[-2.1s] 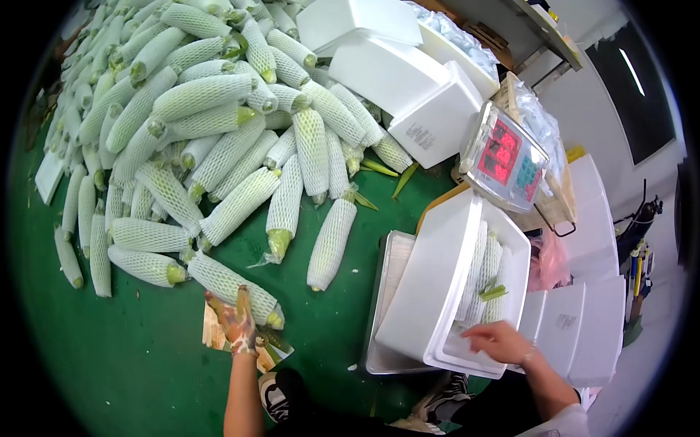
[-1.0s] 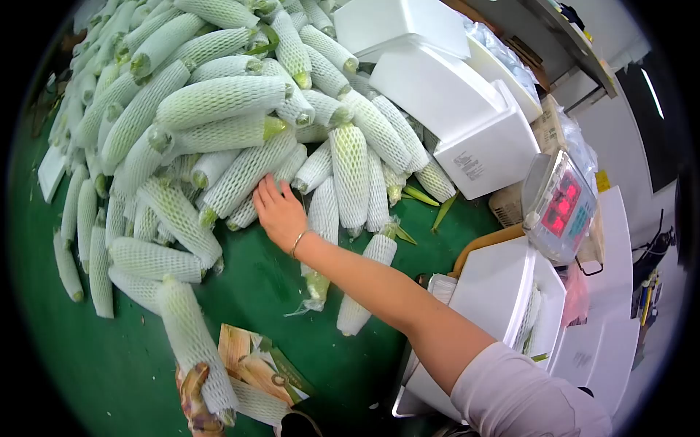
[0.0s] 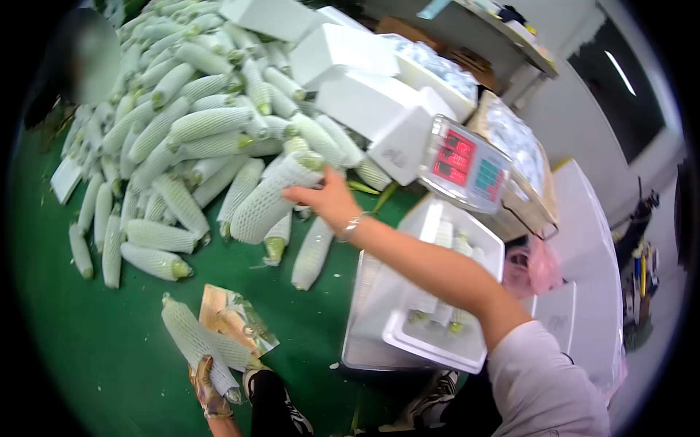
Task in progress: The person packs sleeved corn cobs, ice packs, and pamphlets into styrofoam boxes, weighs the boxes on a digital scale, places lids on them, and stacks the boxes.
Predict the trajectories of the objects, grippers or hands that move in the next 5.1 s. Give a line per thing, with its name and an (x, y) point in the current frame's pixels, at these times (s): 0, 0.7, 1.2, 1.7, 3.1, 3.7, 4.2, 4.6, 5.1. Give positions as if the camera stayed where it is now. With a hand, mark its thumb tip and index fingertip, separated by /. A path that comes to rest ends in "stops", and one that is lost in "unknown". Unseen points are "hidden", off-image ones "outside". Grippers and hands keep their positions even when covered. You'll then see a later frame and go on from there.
sleeved corn cob: (200, 347) (184, 327) (184, 347) (228, 265) (193, 202) (210, 240) (207, 251) (194, 331) (264, 324)
sleeved corn cob: hidden hidden hidden hidden hidden (228, 125) (295, 183) (494, 317) (447, 329)
sleeved corn cob: (273, 199) (236, 224) (236, 224) hidden hidden hidden hidden hidden hidden
sleeved corn cob: (241, 194) (237, 188) (240, 181) (230, 219) (230, 219) hidden hidden hidden hidden
left hand: (211, 363)/(203, 353) (193, 341)/(180, 333) (197, 363)/(188, 358) (230, 281)/(225, 279) (184, 246)/(184, 249) (210, 273)/(191, 265) (202, 275)/(202, 266) (206, 358)/(215, 344) (275, 365)/(267, 343)
right hand: (287, 196)/(295, 170) (214, 213)/(224, 195) (241, 180)/(251, 179) (211, 196)/(224, 175) (218, 171)/(230, 148) (220, 127)/(232, 126) (282, 167)/(282, 168) (522, 348)/(526, 306) (461, 339)/(454, 327)

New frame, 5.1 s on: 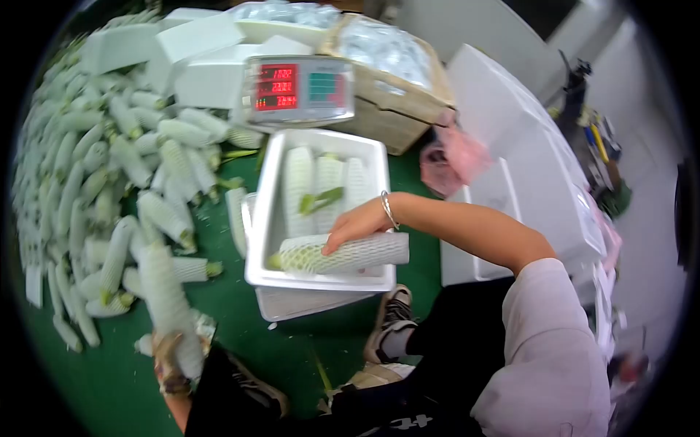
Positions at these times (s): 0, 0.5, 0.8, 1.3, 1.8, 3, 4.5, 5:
sleeved corn cob: (170, 306) (218, 256) (359, 205) (318, 243) (326, 243) (313, 241) (332, 262) (332, 262)
sleeved corn cob: (145, 336) (145, 336) (145, 336) (140, 333) (85, 241) hidden hidden hidden
sleeved corn cob: (341, 252) (312, 260) (332, 267) stops
orange and green pamphlet: (181, 322) (181, 322) (181, 322) (181, 322) (182, 327) (253, 275) (315, 199) (315, 192)
left hand: (174, 334)/(172, 319) (245, 292)/(238, 272) (212, 313)/(205, 300) (147, 333)/(129, 320) (163, 322)/(155, 318) (228, 297)/(232, 269) (317, 202)/(322, 167) (328, 207)/(311, 171)
right hand: (337, 258)/(341, 248) (316, 275)/(308, 241) (374, 260)/(355, 211) (303, 291)/(271, 257) (193, 329)/(195, 314) (329, 257)/(330, 220) (441, 156)/(438, 135) (391, 82)/(391, 63)

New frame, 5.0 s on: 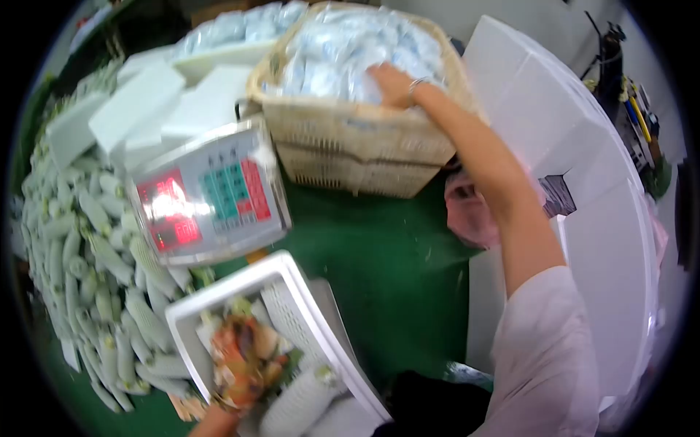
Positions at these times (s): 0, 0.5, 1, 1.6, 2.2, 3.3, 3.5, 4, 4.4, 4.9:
white styrofoam box: (279, 350) (279, 350) (279, 350) (279, 350) (279, 350) (279, 350) (279, 350) (294, 365) outside hidden
orange and green pamphlet: (260, 344) (225, 366) (223, 355) (223, 355) (223, 355) (223, 355) (223, 355) (223, 355) (223, 355) hidden
white-blue ice pack: (377, 87) (372, 89) (221, 394) (244, 421) (244, 423) (273, 402) (272, 409) outside stops
left hand: (279, 362)/(247, 323) (217, 366)/(205, 339) (165, 346)/(148, 327) (179, 348)/(177, 341) (211, 387)/(207, 379) (247, 356)/(229, 342) (238, 347)/(219, 332) (260, 433)/(280, 421) outside (640, 371)/(614, 351)
right hand: (377, 104)/(372, 70) (376, 100)/(375, 70) (257, 393)/(229, 380) outside/(224, 417) (278, 429)/(227, 388) (288, 412)/(298, 376) (285, 424)/(289, 395) outside unknown

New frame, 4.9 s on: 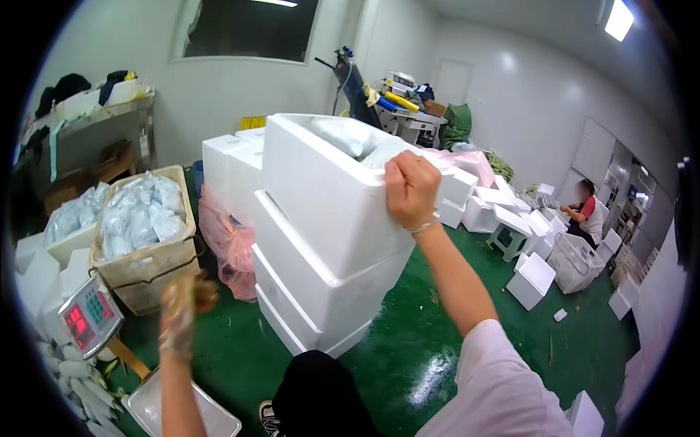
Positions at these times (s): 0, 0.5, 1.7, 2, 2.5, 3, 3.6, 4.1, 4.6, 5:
white styrofoam box: (337, 191) (332, 191) (312, 192) stops
white styrofoam box: (72, 280) (72, 280) (65, 252) (26, 210) (167, 403) (165, 387) stops
sleeved corn cob: hidden hidden (143, 418) (143, 418) (143, 418) (143, 418) (149, 418) outside (150, 398) (148, 369)
sleeved corn cob: hidden hidden hidden hidden hidden hidden hidden hidden (113, 398) (130, 386)
left hand: (189, 268)/(202, 276) (157, 358)/(167, 352) unknown
right hand: (388, 165)/(394, 175) (411, 181)/(413, 184) (38, 238)/(36, 233) unknown

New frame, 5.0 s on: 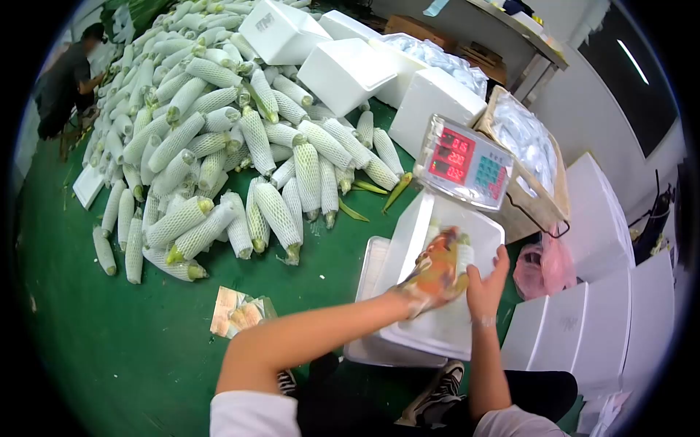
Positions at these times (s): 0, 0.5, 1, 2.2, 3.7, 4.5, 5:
sleeved corn cob: (465, 262) (451, 285) (451, 285) (451, 285) (451, 285) hidden hidden
sleeved corn cob: hidden hidden (225, 280) (234, 218) (245, 252) (435, 262) (422, 280)
sleeved corn cob: hidden (257, 215) (257, 215) hidden (294, 227) (447, 273) (447, 273)
sleeved corn cob: (278, 216) (266, 201) (286, 216) (299, 241) (340, 257) (469, 282) (465, 280)
left hand: (464, 273)/(454, 241) (207, 240)/(196, 212) (220, 287)/(225, 283) (227, 200)/(239, 204) (241, 264)/(236, 229) (438, 331)/(441, 307) (293, 325)/(280, 305)
right hand: (475, 268)/(502, 247) (271, 221)/(285, 200) (261, 323)/(270, 311) (287, 266)/(306, 251) (320, 278)/(339, 250) (450, 266)/(472, 249) (350, 376)/(351, 363)

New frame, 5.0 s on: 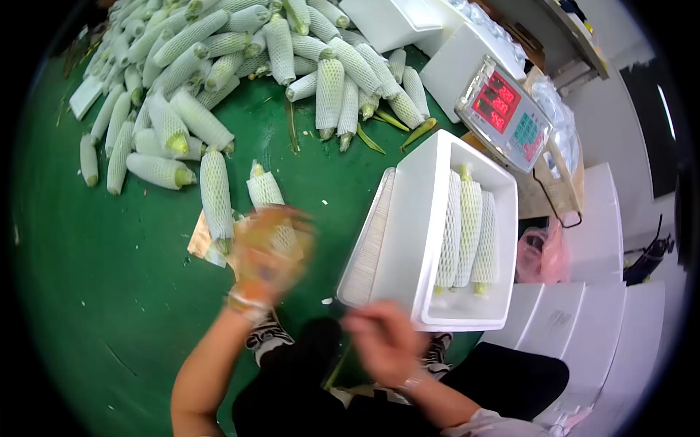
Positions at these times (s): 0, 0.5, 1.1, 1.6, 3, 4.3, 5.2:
sleeved corn cob: (329, 95) (329, 95) (329, 95) (329, 139) (451, 296) (448, 302) (448, 302)
sleeved corn cob: (266, 197) (266, 197) (266, 197) (242, 124) (230, 112) hidden hidden
sleeved corn cob: (215, 199) (219, 153) (267, 107) (267, 107) (267, 107) hidden hidden
orange and green pamphlet: (213, 243) (213, 243) (213, 243) (213, 243) (213, 243) (477, 231) (450, 255)
left hand: (292, 245)/(279, 218) (214, 181)/(198, 163) (275, 222)/(253, 191) (238, 127)/(226, 119) (447, 289)/(455, 257) (243, 126)/(245, 93) (482, 271)/(496, 244)
right hand: (359, 324)/(362, 306) (249, 258)/(261, 252) (314, 127)/(335, 125) (306, 162)/(322, 164) (470, 309)/(470, 282) (500, 237)/(505, 220) (570, 168)/(574, 171)

